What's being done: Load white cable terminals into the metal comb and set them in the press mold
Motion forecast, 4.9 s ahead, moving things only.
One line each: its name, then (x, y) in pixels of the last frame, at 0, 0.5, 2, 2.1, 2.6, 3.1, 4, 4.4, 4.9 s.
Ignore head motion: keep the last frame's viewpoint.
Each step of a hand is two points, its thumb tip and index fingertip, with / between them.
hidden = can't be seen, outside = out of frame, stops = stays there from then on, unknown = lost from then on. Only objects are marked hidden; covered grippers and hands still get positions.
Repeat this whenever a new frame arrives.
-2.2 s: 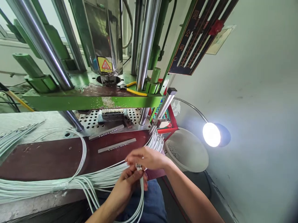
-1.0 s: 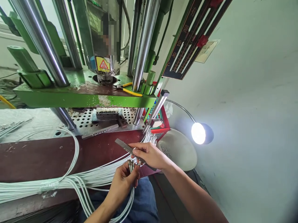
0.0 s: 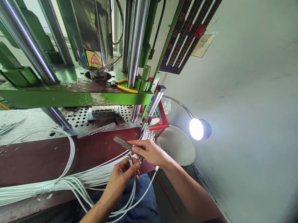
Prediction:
metal comb bar: (131, 148) (133, 149) (132, 150) (135, 150) (134, 150) (133, 150) (137, 145) (139, 149) (125, 171)
small bunch of white cables: (134, 183) (134, 185) (133, 185) (136, 184) (134, 184) (134, 183) (137, 179) (135, 184) (132, 200)
left hand: (141, 165)/(139, 167) (136, 161)/(134, 168) (141, 161)/(135, 167) (136, 157)/(135, 160) (137, 156)/(133, 168) (136, 152)/(131, 167) (121, 202)/(122, 209) (87, 188)/(88, 196) unknown
right hand: (132, 151)/(125, 145) (134, 151)/(127, 146) (134, 152)/(127, 148) (136, 151)/(128, 148) (136, 151)/(128, 146) (135, 151)/(128, 144) (141, 148)/(133, 142) (140, 152)/(135, 146) (126, 170)/(118, 169)

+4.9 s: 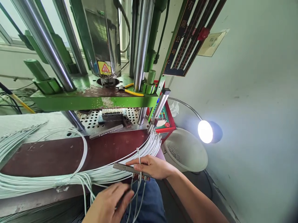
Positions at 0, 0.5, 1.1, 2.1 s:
metal comb bar: (132, 170) (138, 166) (140, 157) (129, 136)
small bunch of white cables: (138, 198) (138, 197) (141, 189) (135, 165)
right hand: (133, 169)/(125, 168) (134, 182)/(129, 169) (140, 163)/(133, 154) (132, 141)/(125, 136)

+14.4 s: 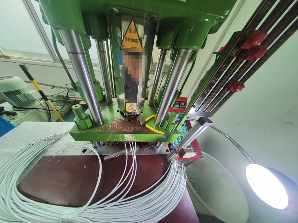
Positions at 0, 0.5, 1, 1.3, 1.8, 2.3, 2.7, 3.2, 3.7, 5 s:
metal comb bar: (117, 154) (117, 154) (119, 152) (129, 157) (144, 164) stops
small bunch of white cables: hidden hidden hidden hidden hidden hidden hidden (122, 201) (118, 198) (116, 196)

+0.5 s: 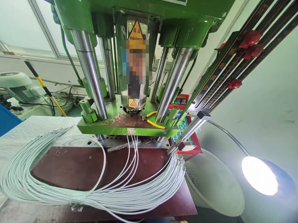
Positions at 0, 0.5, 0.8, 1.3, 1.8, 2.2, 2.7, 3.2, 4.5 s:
metal comb bar: (121, 147) (122, 145) (131, 150) (145, 156) stops
small bunch of white cables: hidden hidden hidden hidden hidden hidden (125, 187) (121, 184) (120, 182)

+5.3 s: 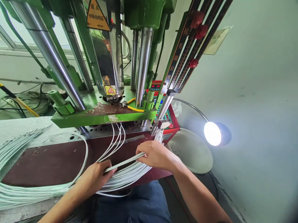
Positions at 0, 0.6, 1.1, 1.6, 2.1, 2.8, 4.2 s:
small bunch of white cables: (127, 161) (134, 157) (140, 163) (143, 170) (151, 171) (150, 172) (148, 166)
left hand: (113, 168)/(106, 174) (124, 163)/(114, 171) (139, 171)/(126, 179) unknown
right hand: (138, 157)/(138, 156) (154, 162)/(149, 148) (168, 146)/(173, 134) (147, 174)/(144, 152) (145, 162)/(137, 168) (148, 154)/(139, 153) (149, 151)/(141, 156)

